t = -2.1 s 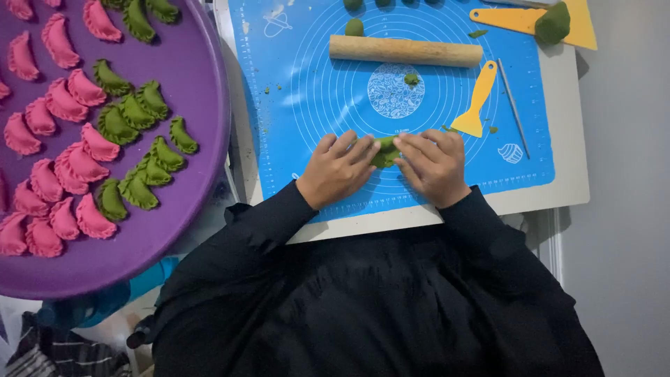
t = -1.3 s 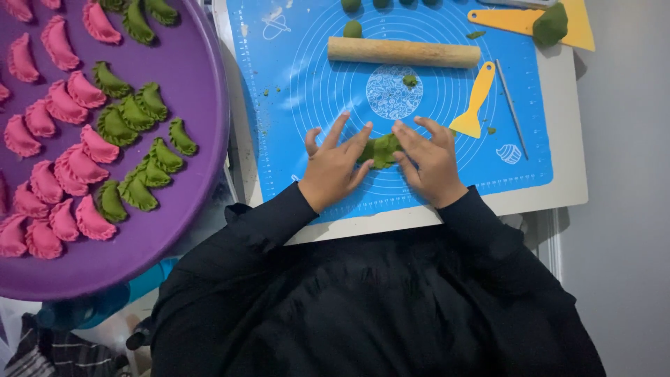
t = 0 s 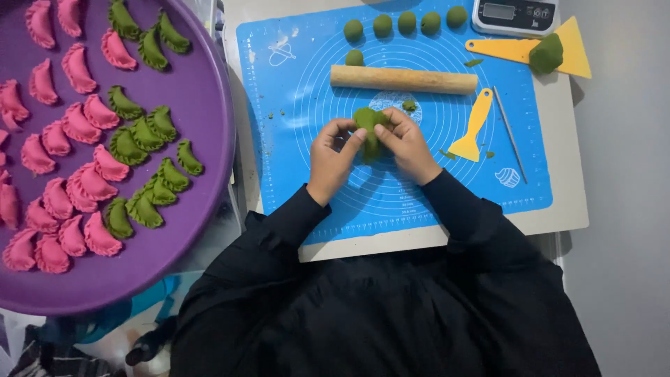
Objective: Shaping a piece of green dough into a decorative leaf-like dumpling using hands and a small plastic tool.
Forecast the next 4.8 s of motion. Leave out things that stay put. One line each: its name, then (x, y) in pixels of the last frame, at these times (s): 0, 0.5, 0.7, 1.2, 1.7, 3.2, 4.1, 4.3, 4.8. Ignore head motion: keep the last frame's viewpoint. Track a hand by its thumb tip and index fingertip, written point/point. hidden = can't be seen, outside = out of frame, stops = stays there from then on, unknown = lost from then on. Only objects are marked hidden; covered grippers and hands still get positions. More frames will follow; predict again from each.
green dough dumpling: (370, 130) (383, 144) (388, 147) (397, 150) (392, 151) (397, 151) (401, 156) stops
small yellow plastic scraper: (473, 129) (473, 129) (473, 129) (473, 129) (473, 129) (473, 129) (473, 129) (479, 124) (484, 142)
left hand: (365, 130)/(362, 123) (367, 140)/(366, 139) (373, 146)/(370, 146) (395, 195)/(382, 155) (396, 199)/(379, 160) (401, 188)/(392, 146) (403, 184)/(391, 138) (391, 181)/(378, 160) (392, 181)/(376, 156)
right hand: (376, 126)/(373, 123) (381, 129)/(377, 129) (382, 134)/(377, 130) (410, 140)/(412, 135) (403, 171)/(409, 150) (388, 172)/(397, 143) (431, 152)/(441, 130) (454, 142)/(470, 128) (480, 153)/(496, 140)

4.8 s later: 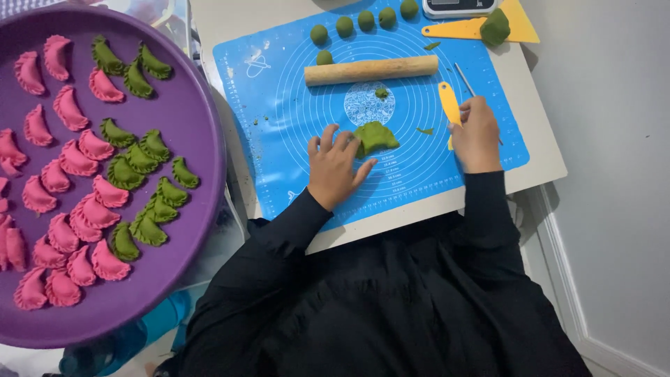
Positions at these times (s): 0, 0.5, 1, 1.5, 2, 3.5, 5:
small yellow plastic scraper: (452, 113) (450, 119) (429, 128) (407, 127) (402, 126) (388, 122) (375, 119)
left hand: (374, 161)/(355, 142) (385, 166)/(371, 121) (384, 168)/(379, 134) (372, 157)/(365, 126) (370, 156)/(362, 129) (363, 157)/(356, 127) (359, 163)/(350, 127)
right hand: (451, 124)/(463, 109) (452, 135)/(456, 123) (414, 116)/(410, 128) (392, 120)/(393, 131) (385, 121)/(395, 133) (380, 125)/(379, 130) (368, 123)/(373, 126)

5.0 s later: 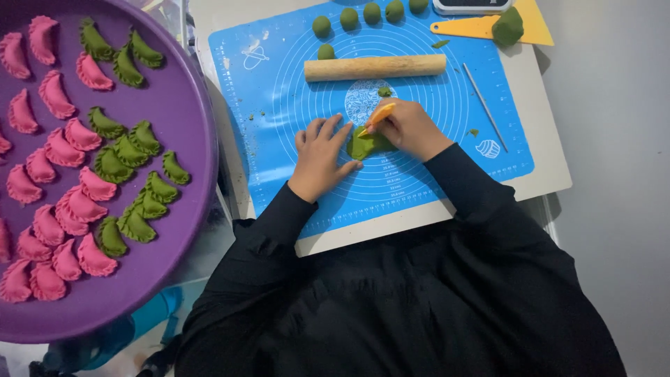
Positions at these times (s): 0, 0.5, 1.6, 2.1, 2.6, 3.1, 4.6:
small yellow plastic scraper: (376, 119) (374, 113) (364, 129) (373, 130) (365, 138) (364, 129) (441, 113)
left hand: (358, 163)/(350, 126) (358, 170)/(350, 126) (358, 172)/(349, 125) (359, 172)/(348, 124) (358, 174)/(348, 125) (359, 174)/(348, 124) (355, 142)/(353, 117)
right hand: (369, 123)/(374, 126) (372, 124)/(378, 113) (361, 136)/(358, 129) (365, 144)/(360, 133) (357, 150)/(352, 138) (355, 143)/(355, 131) (375, 149)/(379, 135)

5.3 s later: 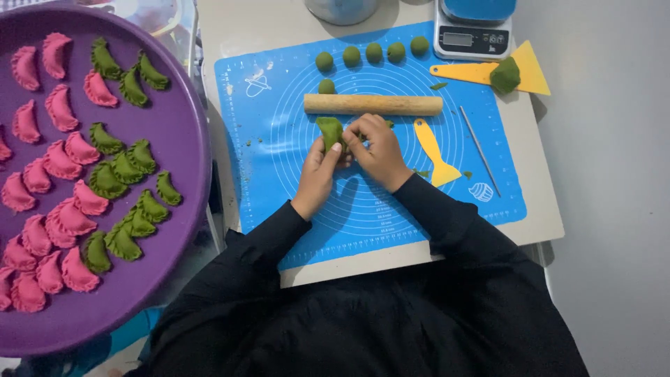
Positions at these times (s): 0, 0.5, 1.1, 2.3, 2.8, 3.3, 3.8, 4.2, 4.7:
green dough dumpling: (332, 135) (347, 149) (348, 153) (353, 150) (344, 152) stops
left hand: (337, 144)/(344, 134) (350, 158)/(353, 144) (353, 163)/(353, 148) (356, 162)/(355, 144) (356, 161)/(349, 149) (359, 161)/(351, 150) (349, 156)/(342, 148) stops
right hand: (344, 130)/(347, 141) (352, 138)/(354, 145) (351, 137)/(348, 138) (364, 130)/(352, 122) (349, 143)/(351, 148) (349, 140)/(352, 148) (354, 132)/(353, 143) (355, 134)/(354, 147) (353, 133)/(356, 141)

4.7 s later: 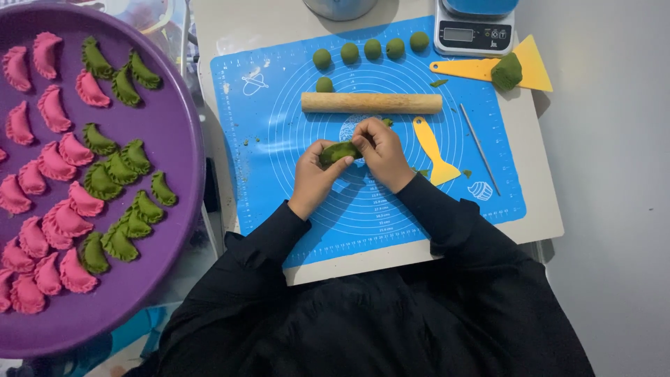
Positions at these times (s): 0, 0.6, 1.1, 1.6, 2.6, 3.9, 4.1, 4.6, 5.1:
left hand: (350, 159)/(343, 148) (350, 158)/(343, 147) (343, 151)/(345, 148) (349, 154)/(350, 152) (339, 150)/(341, 150) (331, 146)/(334, 146) (329, 147)/(335, 145) (354, 164)/(339, 131) (358, 170)/(350, 148)
right hand: (351, 133)/(354, 141) (349, 137)/(353, 144) (349, 143)/(348, 139) (345, 146)/(352, 151) (342, 148)/(351, 153) (340, 153)/(350, 146) (339, 152)/(345, 147) (352, 142)/(357, 147) (344, 149)/(354, 147)

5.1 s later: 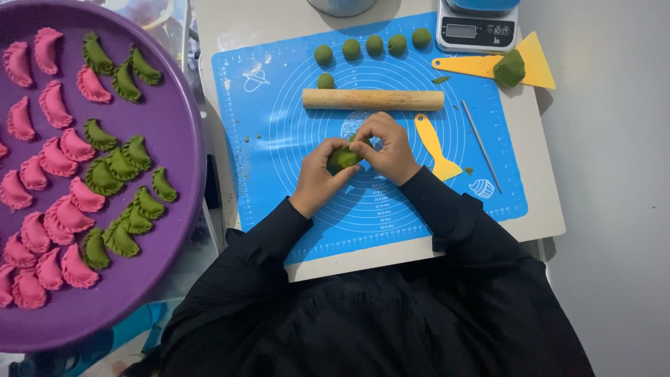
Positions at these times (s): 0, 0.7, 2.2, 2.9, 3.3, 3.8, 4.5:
green dough dumpling: (345, 158) (342, 145) (354, 147) (357, 150) (356, 140) stops
left hand: (359, 166)/(351, 145) (349, 150)/(341, 133) (356, 156)/(354, 137) (352, 150)/(354, 137) (344, 149)/(345, 127) (338, 150)/(342, 128) (336, 147)/(341, 125)
right hand: (346, 145)/(355, 144) (351, 136)/(355, 141) (355, 136)/(359, 142) (357, 126)/(358, 138) (349, 137)/(350, 134) stops

